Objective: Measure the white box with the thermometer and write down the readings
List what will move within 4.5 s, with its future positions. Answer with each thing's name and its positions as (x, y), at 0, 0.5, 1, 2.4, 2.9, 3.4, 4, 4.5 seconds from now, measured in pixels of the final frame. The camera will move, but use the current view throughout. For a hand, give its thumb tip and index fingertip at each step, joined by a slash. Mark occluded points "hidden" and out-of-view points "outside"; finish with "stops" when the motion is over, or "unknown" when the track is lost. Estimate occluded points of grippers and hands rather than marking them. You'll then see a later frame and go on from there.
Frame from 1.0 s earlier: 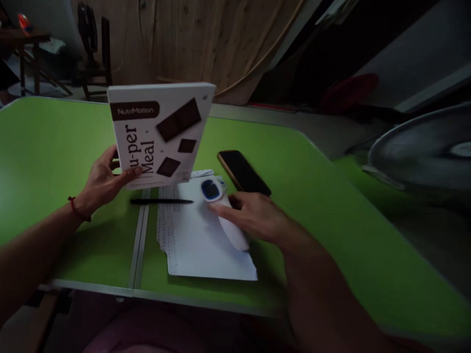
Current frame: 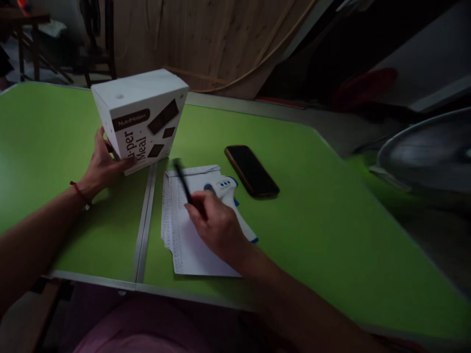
black pen: (184, 184) (238, 202) (231, 205) (228, 207) (232, 206) stops
left hand: (139, 159)/(113, 126) (173, 244)/(180, 221) (168, 234)/(177, 216) stops
right hand: (187, 205)/(186, 206) (196, 198)/(199, 197) (195, 203)/(196, 210) (194, 203)/(196, 211) (197, 203)/(198, 209) stops

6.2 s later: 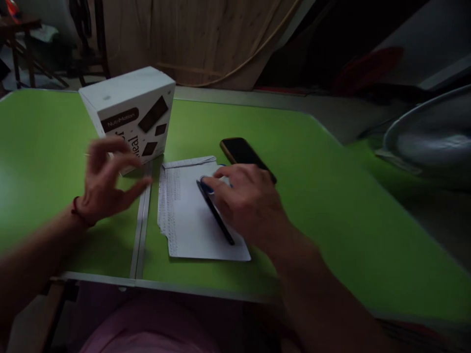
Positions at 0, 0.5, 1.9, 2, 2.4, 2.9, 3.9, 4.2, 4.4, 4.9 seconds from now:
white Super Meal box: (134, 120) hidden (171, 163) (171, 163) (170, 162) (131, 125) (133, 130) (134, 129) (137, 128) (138, 127)
white and blue infrared thermometer: (221, 181) (223, 189) (209, 182) (210, 183) (212, 191) (221, 186) (217, 184) stops
black pen: (216, 213) (190, 214) stops
right hand: (215, 188)/(205, 180) (214, 196)/(224, 201) (199, 194)/(194, 200) (199, 194)/(194, 201) (204, 216)/(200, 209) (214, 195)/(225, 201) (187, 203)/(187, 191) stops

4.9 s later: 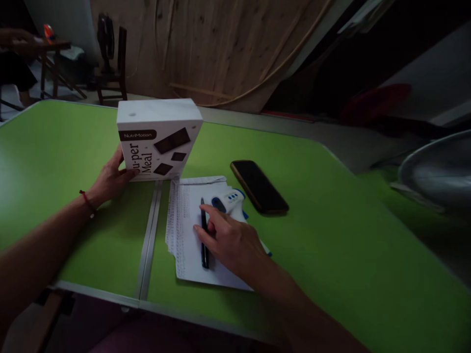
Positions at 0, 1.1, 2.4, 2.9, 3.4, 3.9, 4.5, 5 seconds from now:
black pen: (204, 233) (204, 233) (204, 233) (225, 227) (224, 215) (233, 224) (239, 228) (240, 225)
left hand: (135, 173)/(138, 150) (136, 172)/(140, 150) (137, 171)/(121, 136) (175, 241)/(188, 216) (172, 254)/(187, 223) (171, 249)/(184, 218) (172, 244)/(177, 219) (171, 246)/(182, 222)
right hand: (199, 222)/(197, 208) (199, 222)/(196, 210) (205, 219)/(190, 208) (204, 209)/(203, 212) (203, 199)/(194, 193) (206, 210)/(194, 205) (200, 219)/(200, 218) (201, 218)/(200, 218)

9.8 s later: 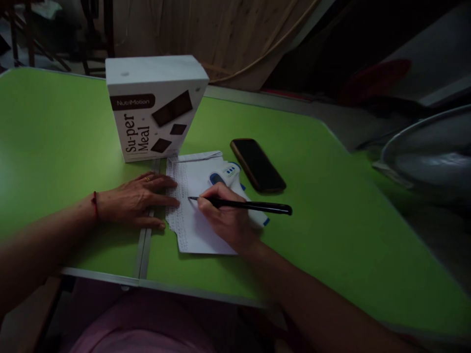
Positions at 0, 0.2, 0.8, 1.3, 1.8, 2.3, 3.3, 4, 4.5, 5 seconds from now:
white Super Meal box: (154, 112) (154, 112) (154, 112) (156, 104) (195, 149) (192, 150) (192, 151) (149, 105) (144, 112) (150, 110)
white and blue infrared thermometer: (235, 183) (235, 183) (235, 183) (231, 186) (322, 165) (249, 173) (255, 180) (251, 187) (240, 180) (240, 180)
black pen: (240, 204) (244, 208) (217, 224) (212, 227) (212, 227) (212, 227) (212, 227) (212, 227) (212, 227) (218, 207)
left hand: (166, 230)/(179, 207) (165, 230)/(178, 206) (138, 140)/(99, 96) (146, 148)/(138, 135) (174, 179)/(161, 162) (172, 180)/(167, 159) (171, 182)/(161, 164) (148, 147)/(134, 131) (140, 147)/(127, 127) (178, 200)/(187, 193)
right hand: (200, 198)/(204, 205) (201, 198)/(203, 205) (217, 194)/(202, 183) (220, 195)/(229, 197) (276, 184)/(267, 171) (222, 193)/(216, 197) (222, 204)/(212, 200) (226, 186)/(226, 183) (213, 196)/(215, 190) (209, 201)/(204, 181)

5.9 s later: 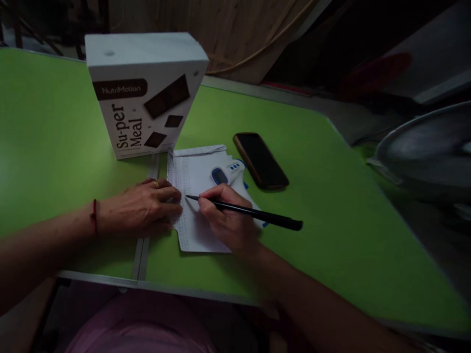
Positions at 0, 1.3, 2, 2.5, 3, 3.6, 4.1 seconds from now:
black pen: (244, 211) (243, 209) (243, 209) (249, 208) (246, 208) (247, 209) (218, 218)
right hand: (200, 199)/(201, 202) (201, 199)/(202, 204) (201, 197)/(203, 203) (205, 196)/(206, 202) (204, 197)/(205, 202) (205, 196)/(205, 203) (209, 198)/(192, 193)

